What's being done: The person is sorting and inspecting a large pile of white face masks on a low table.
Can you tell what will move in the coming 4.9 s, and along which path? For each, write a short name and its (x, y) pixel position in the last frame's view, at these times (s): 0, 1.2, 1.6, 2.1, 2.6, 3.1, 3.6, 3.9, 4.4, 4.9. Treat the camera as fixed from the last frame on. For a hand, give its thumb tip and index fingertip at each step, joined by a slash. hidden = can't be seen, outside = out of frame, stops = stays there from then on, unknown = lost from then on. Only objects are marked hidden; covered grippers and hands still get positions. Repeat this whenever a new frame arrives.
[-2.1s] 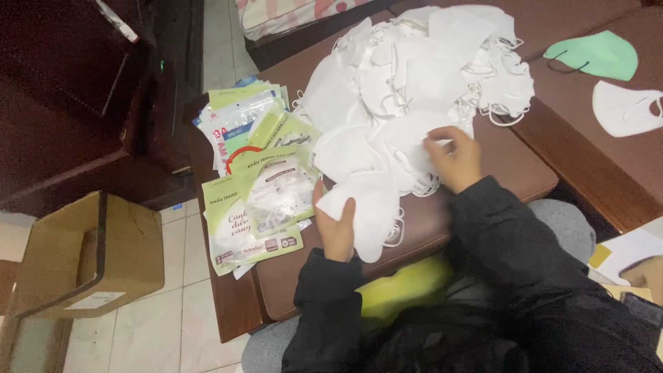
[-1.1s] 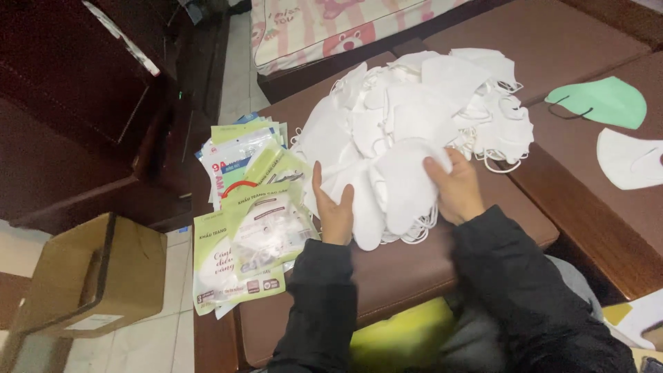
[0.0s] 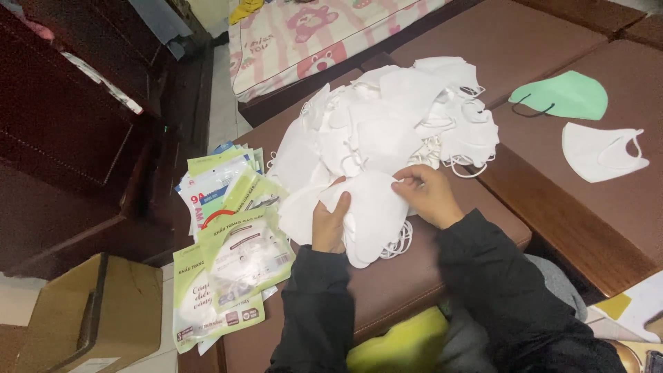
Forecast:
stack of white face masks: (365, 218) (350, 210) (353, 212) (346, 217) (351, 212) (344, 202) (308, 193) (307, 196) (347, 215) (326, 203)
white face mask: (385, 135) (385, 135) (380, 141) (379, 177) (351, 200) (344, 190) hidden hidden hidden hidden
white face mask: hidden hidden hidden hidden hidden hidden (371, 213) (385, 178) (354, 205) hidden
left hand: (347, 192)/(340, 179) (340, 194)/(310, 175) (336, 198)/(323, 179) (325, 193)/(312, 176) (336, 191)/(303, 171) (328, 195)/(322, 185) (282, 191)/(289, 187) (293, 190)/(291, 185) (342, 199)/(336, 195) (318, 197)/(316, 188)
right hand: (395, 187)/(397, 179) (391, 149)/(410, 127) (400, 152)/(412, 140) (404, 148)/(409, 145) (351, 187)/(365, 159) (379, 159)/(377, 146) (375, 192)/(381, 181) (404, 154)/(400, 142) (365, 179)/(370, 158) (407, 167)/(406, 162)

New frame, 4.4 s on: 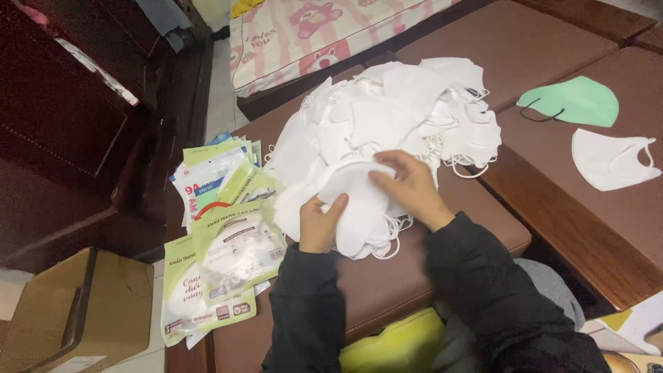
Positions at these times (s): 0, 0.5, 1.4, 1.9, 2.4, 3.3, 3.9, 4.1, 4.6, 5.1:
stack of white face masks: (350, 212) (329, 199) (352, 217) (301, 191) (301, 195) (302, 193) (317, 197) (348, 211) (306, 194) (304, 195)
white face mask: hidden (398, 197) (365, 215) hidden hidden hidden hidden hidden hidden hidden
white face mask: hidden hidden hidden (365, 212) (377, 191) hidden hidden hidden hidden hidden
white face mask: hidden hidden hidden hidden hidden (369, 210) (375, 184) (355, 208) hidden hidden
white face mask: hidden hidden hidden hidden hidden hidden hidden hidden (368, 212) (396, 151)
left hand: (346, 196)/(339, 192) (321, 193)/(319, 184) (326, 197)/(337, 195) (278, 185)/(277, 182) (290, 195)/(289, 184) (275, 177)/(281, 187) (295, 192)/(299, 196) (337, 191)/(334, 192) (281, 187)/(278, 182) (283, 187)/(277, 184)
right hand: (370, 176)/(375, 156) (412, 166)/(411, 161) (381, 190)/(379, 178) (373, 207)/(378, 175) (394, 175)/(404, 159) (381, 202)/(386, 172) (399, 156)/(404, 149) (370, 176)/(373, 168) (374, 202)/(381, 183) (435, 138)/(434, 123)

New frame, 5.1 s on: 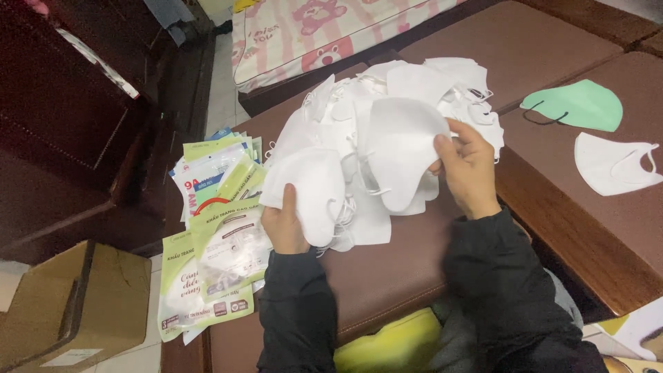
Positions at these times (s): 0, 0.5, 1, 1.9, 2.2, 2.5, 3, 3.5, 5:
stack of white face masks: (308, 193) (357, 213) (352, 211) (304, 189) (317, 189) (319, 192) (354, 203) (347, 206) (326, 194)
white face mask: (402, 150) (362, 190) (372, 189) (306, 179) hidden hidden hidden hidden hidden
white face mask: hidden hidden hidden (363, 193) (369, 187) (393, 169) (364, 187) (386, 185) hidden
left hand: (287, 184)/(280, 181) (328, 186)/(336, 185) (321, 182)/(336, 182) (293, 182)/(272, 181) (304, 188)/(246, 179) (307, 190)/(260, 176) (323, 182)/(303, 169) (326, 188)/(300, 172) (317, 194)/(306, 177)
right hand: (441, 138)/(441, 123) (391, 165)/(392, 159) (403, 161)/(403, 152) (371, 194)/(384, 163) (384, 173)/(388, 164) (425, 141)/(423, 134) (400, 156)/(398, 147) (418, 147)/(418, 149) (395, 177)/(406, 159)

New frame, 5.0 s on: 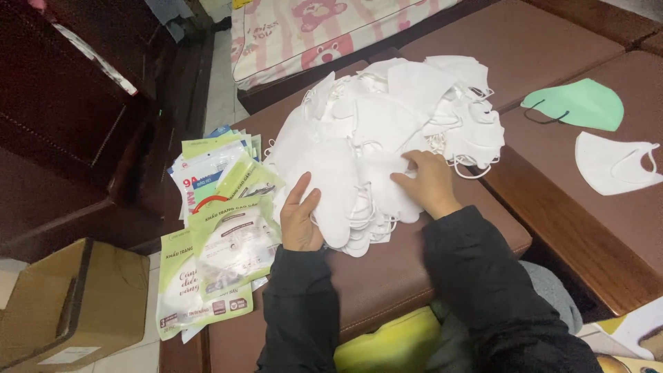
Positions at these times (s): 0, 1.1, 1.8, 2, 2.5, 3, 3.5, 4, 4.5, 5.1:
stack of white face masks: (326, 193) (312, 187) (326, 196) (344, 201) (308, 188) (313, 188) (327, 190) (312, 188) (316, 193) (317, 192)
white face mask: (392, 184) (314, 179) hidden hidden hidden hidden hidden hidden hidden hidden
white face mask: hidden (366, 194) (378, 170) (363, 181) (307, 180) hidden hidden hidden hidden hidden
white face mask: hidden hidden hidden hidden (391, 174) (395, 171) (384, 193) (312, 183) hidden hidden
white face mask: hidden hidden hidden hidden (391, 122) (391, 122) (391, 122) (391, 122) (392, 129) (373, 150)
left hand: (317, 193)/(306, 176) (300, 188)/(284, 173) (318, 186)/(316, 179) (345, 188)/(336, 183) (299, 187)/(257, 174) (299, 190)/(293, 180) (310, 184)/(313, 179) (291, 186)/(290, 184) (292, 185)/(297, 184) (296, 187)/(298, 186)
right hand: (395, 175)/(406, 158) (370, 195)/(380, 166) (396, 155)/(404, 142) (383, 166)/(390, 151) (391, 163)/(402, 149) (401, 177)/(419, 138) (391, 173)/(392, 160) (411, 147)/(419, 133) (400, 140)/(427, 117) (408, 133)/(413, 128)

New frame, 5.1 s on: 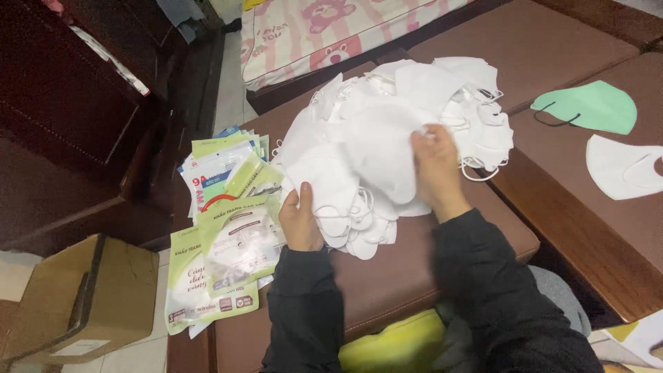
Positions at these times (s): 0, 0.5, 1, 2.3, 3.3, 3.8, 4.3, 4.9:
stack of white face masks: (323, 192) (328, 194) (327, 194) (327, 191) (333, 198) stops
white face mask: (381, 150) (331, 184) hidden hidden hidden hidden hidden hidden
white face mask: hidden (394, 127) (392, 130) (330, 183) hidden hidden hidden hidden
white face mask: hidden hidden hidden (393, 129) (369, 155) (343, 185) hidden hidden
white face mask: hidden hidden hidden hidden hidden (403, 146) (401, 134) (330, 183)
left hand: (303, 186)/(305, 185) (304, 182)/(299, 178) (304, 183)/(300, 180) (304, 183)/(298, 178) (312, 185)/(309, 181) (328, 187)/(317, 182) (319, 185)/(308, 178) (321, 184)/(269, 172)
right hand: (416, 134)/(422, 129) (402, 147)/(408, 139) (393, 151)/(395, 136) (414, 141)/(425, 126) (411, 156)/(408, 136) (411, 148)/(433, 125) (421, 133)/(431, 143) (384, 161)/(388, 157)

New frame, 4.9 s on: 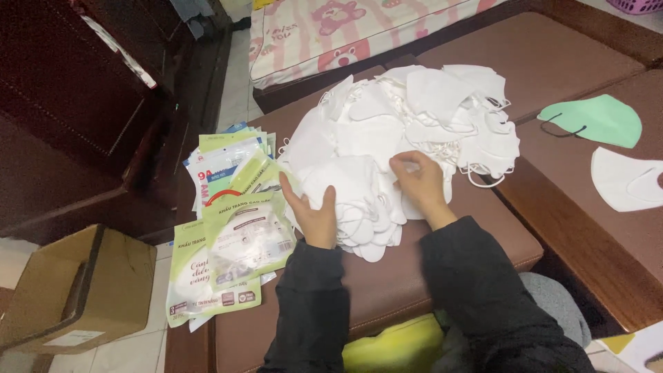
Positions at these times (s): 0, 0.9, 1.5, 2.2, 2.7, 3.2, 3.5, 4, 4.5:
white face mask: hidden (403, 139) (351, 176) (341, 174) hidden hidden hidden hidden hidden
white face mask: hidden hidden (405, 139) (425, 128) (356, 189) (349, 188) hidden hidden hidden
white face mask: hidden hidden hidden hidden (400, 141) (400, 141) (397, 146) (403, 140) (341, 187)
left hand: (330, 183)/(279, 168) (332, 189)/(330, 180) (331, 187)/(323, 185) (327, 189)/(326, 179) (340, 188)/(335, 186) (335, 190)/(328, 176) (335, 190)/(330, 178) (328, 184)/(328, 179) (321, 186)/(320, 184)
right hand: (393, 163)/(398, 160) (417, 155)/(427, 152) (377, 184)/(385, 188) (443, 139)/(446, 142) (383, 174)/(383, 176) (410, 161)/(418, 145) (408, 160)/(412, 143) (427, 149)/(428, 137) (405, 163)/(405, 155)

